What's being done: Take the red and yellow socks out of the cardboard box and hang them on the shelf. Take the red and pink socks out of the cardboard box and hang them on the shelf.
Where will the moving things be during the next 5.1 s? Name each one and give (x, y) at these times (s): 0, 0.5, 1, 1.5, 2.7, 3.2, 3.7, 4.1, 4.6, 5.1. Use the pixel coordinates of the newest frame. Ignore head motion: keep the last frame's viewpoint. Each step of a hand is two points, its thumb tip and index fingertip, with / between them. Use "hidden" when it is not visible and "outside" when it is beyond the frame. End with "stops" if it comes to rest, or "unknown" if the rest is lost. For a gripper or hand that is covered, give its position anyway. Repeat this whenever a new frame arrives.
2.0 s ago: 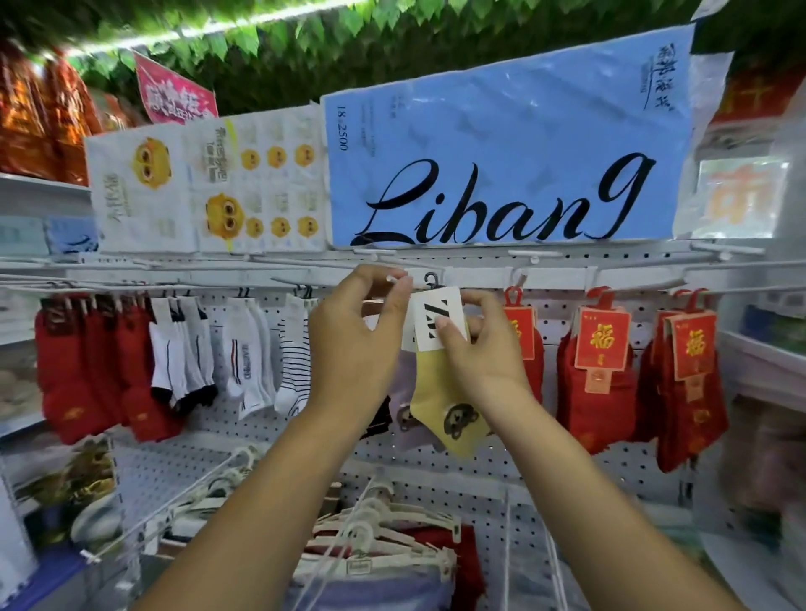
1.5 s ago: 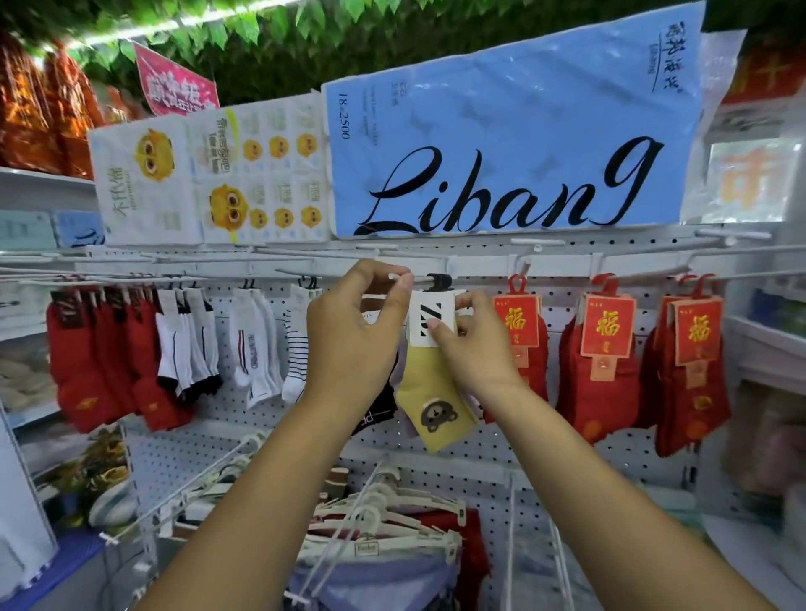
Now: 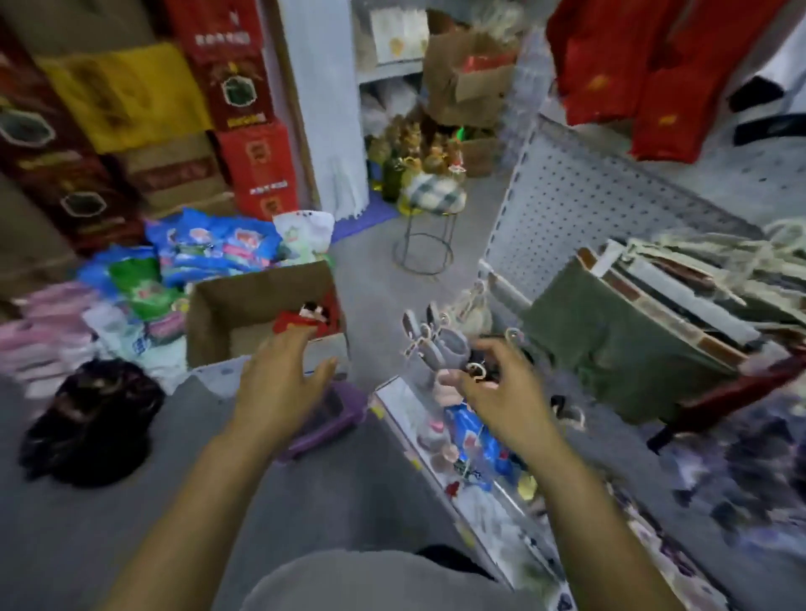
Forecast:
pink bear socks: hidden (290, 361) (290, 361) (290, 361) (287, 360) (283, 326) (236, 261) (241, 256) (355, 344) (637, 581)
red socks with dark brown tag: (292, 324) (292, 324) (292, 324) (284, 319) (242, 346) (240, 336) (234, 280) (258, 267) (340, 335) (557, 495)
left hand: (335, 360)/(321, 343) (222, 337)/(195, 341) (212, 325)/(178, 329) (213, 312)/(196, 323) (236, 331)/(237, 334) (235, 316)/(236, 326) (234, 253)/(250, 272) (252, 266)/(266, 261) (346, 319)/(353, 319) (574, 483)/(599, 461)
right hand: (451, 375)/(461, 352) (319, 312)/(321, 306) (290, 297)/(296, 298) (272, 314)/(285, 311) (286, 356)/(300, 359) (288, 327)/(295, 325) (245, 280)/(249, 272) (251, 279)/(266, 273) (382, 354)/(386, 348) (687, 577)/(682, 567)

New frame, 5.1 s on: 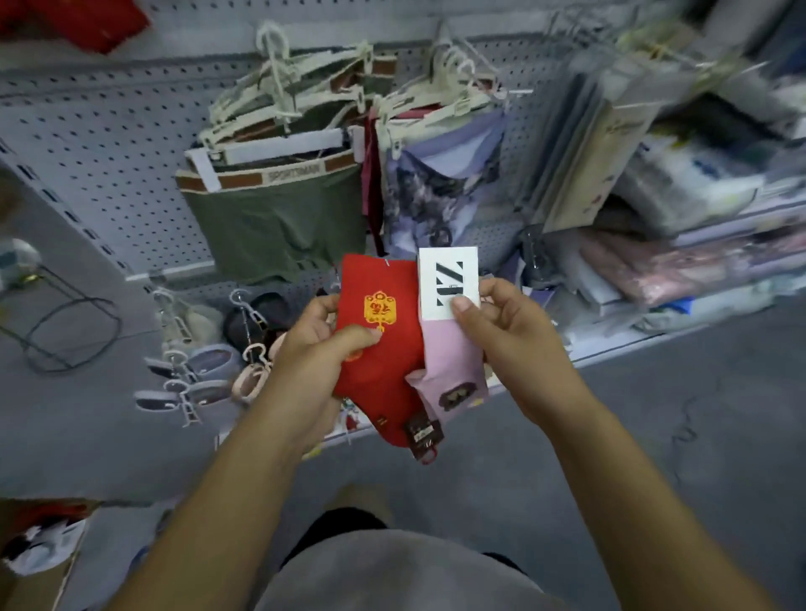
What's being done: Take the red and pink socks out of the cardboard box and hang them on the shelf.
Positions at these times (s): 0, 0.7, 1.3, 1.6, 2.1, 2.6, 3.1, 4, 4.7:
pink bear socks: (450, 338) (605, 16) outside outside outside outside hidden hidden hidden
red socks with dark brown tag: (380, 353) (506, 36) outside outside outside outside (415, 55) (56, 63) outside
left hand: (376, 337)/(368, 306) (517, 16)/outside outside outside outside outside outside (16, 86)/(37, 87) outside
right hand: (459, 301)/(453, 299) outside outside outside outside outside outside outside outside

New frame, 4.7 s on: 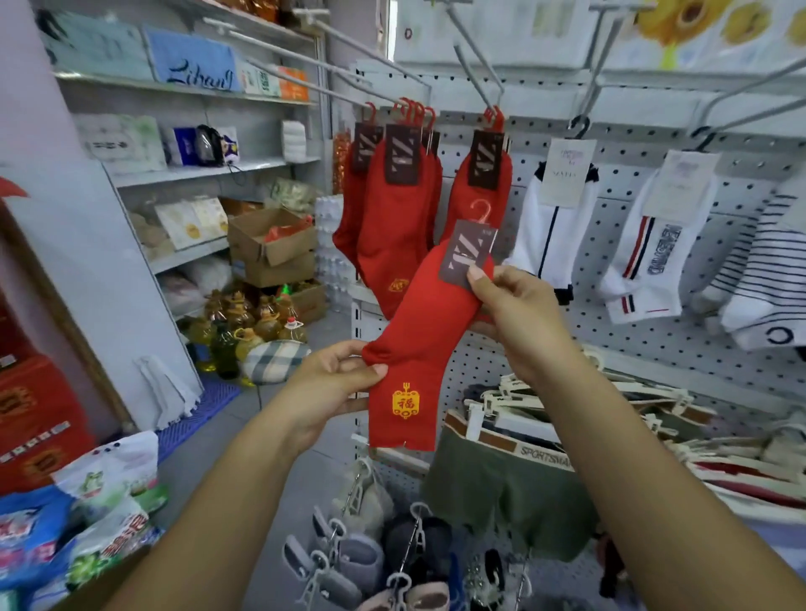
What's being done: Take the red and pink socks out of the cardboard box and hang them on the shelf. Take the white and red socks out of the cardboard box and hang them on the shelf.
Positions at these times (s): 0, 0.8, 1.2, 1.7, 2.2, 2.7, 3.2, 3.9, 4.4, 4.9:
red socks with dark brown tag: (426, 330) (358, 243) (391, 237) (358, 206) (351, 208) (352, 234) stops
red socks with red and gold tag: hidden hidden hidden hidden hidden hidden (179, 608) (179, 608) outside outside
left hand: (386, 371)/(387, 357) (277, 107)/(271, 83) (289, 85)/(298, 84) (289, 88)/(298, 85) (283, 90)/(297, 77) (210, 337)/(206, 318) outside outside outside outside
right hand: (473, 268)/(464, 283) (357, 167)/(359, 188) (380, 172)/(381, 181) (365, 146)/(364, 159) (345, 176)/(360, 170) (299, 293)/(302, 273) (167, 599)/(167, 568) outside outside/(156, 610) outside

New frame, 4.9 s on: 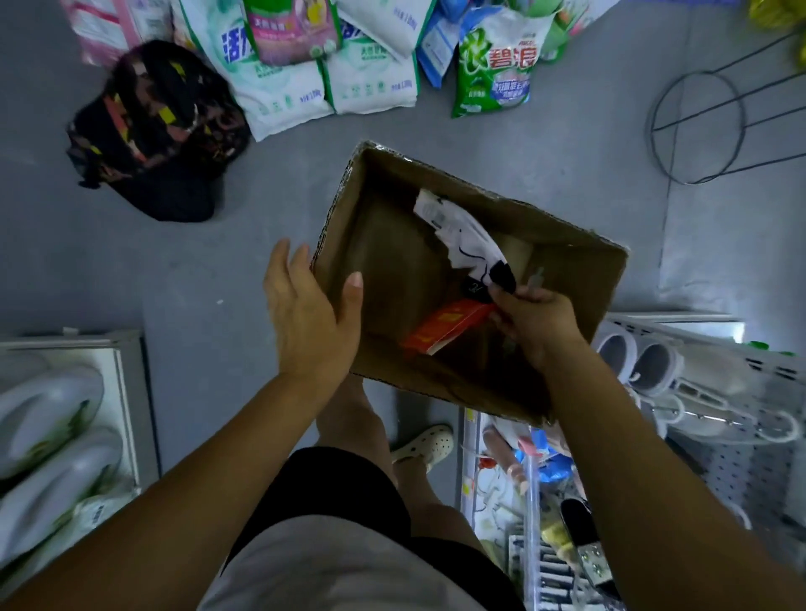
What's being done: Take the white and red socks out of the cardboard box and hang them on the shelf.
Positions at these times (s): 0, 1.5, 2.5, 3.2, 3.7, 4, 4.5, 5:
white socks with black trim: (466, 239) outside outside outside outside outside hidden hidden
red socks with red and gold tag: (453, 324) outside outside outside outside outside hidden hidden
left hand: (354, 271)/(306, 248) outside outside outside outside outside unknown
right hand: (491, 289)/(498, 294) outside outside outside outside outside unknown

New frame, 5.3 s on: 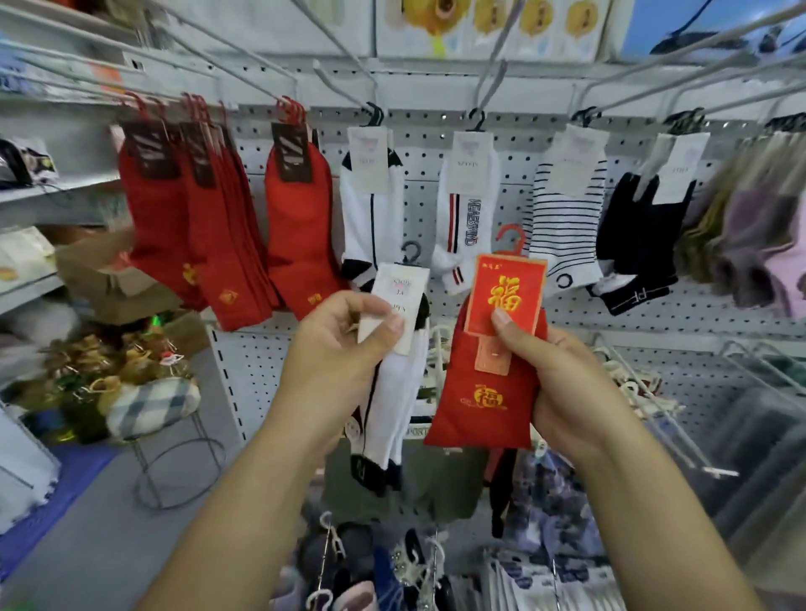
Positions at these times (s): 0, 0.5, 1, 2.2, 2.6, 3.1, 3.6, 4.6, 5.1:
white socks with black trim: (390, 375) (337, 234) (337, 222) hidden hidden hidden hidden hidden hidden
red socks with red and gold tag: (492, 357) (452, 303) (456, 291) outside outside outside outside outside outside
left hand: (402, 320)/(391, 306) (360, 188)/(357, 175) (353, 166)/(350, 170) outside outside outside outside outside outside
right hand: (494, 317)/(474, 320) (439, 254)/(432, 267) (444, 239)/(436, 255) outside outside outside outside outside outside

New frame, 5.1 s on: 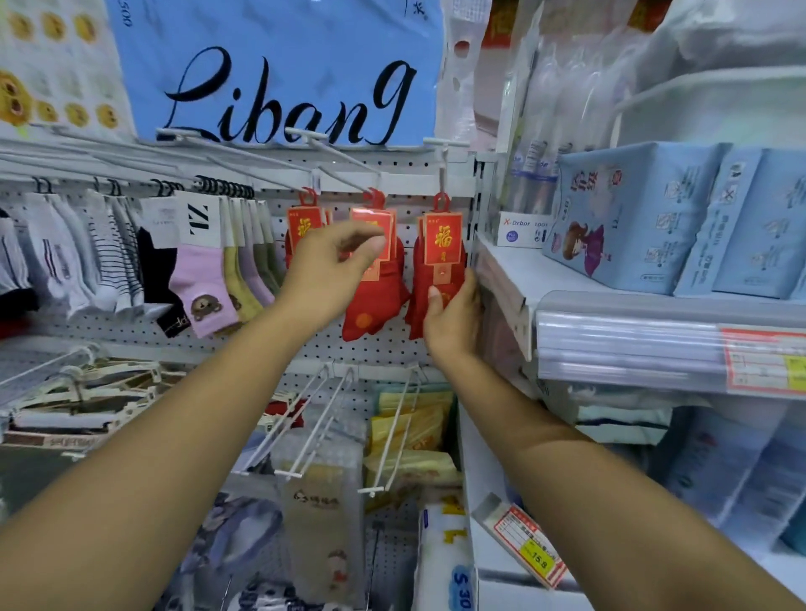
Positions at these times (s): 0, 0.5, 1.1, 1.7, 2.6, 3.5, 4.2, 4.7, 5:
left hand: (381, 242)/(387, 234) (362, 308)/(356, 320) (334, 301)/(345, 306) (339, 302)/(348, 311) (351, 308)/(349, 305) (110, 322)/(119, 297) outside/(3, 285) outside outside
right hand: (435, 287)/(473, 267) (437, 302)/(463, 300) (391, 290)/(401, 286) (382, 310)/(381, 312) (404, 303)/(416, 292) (171, 286)/(229, 275) (27, 307)/(54, 271) outside outside

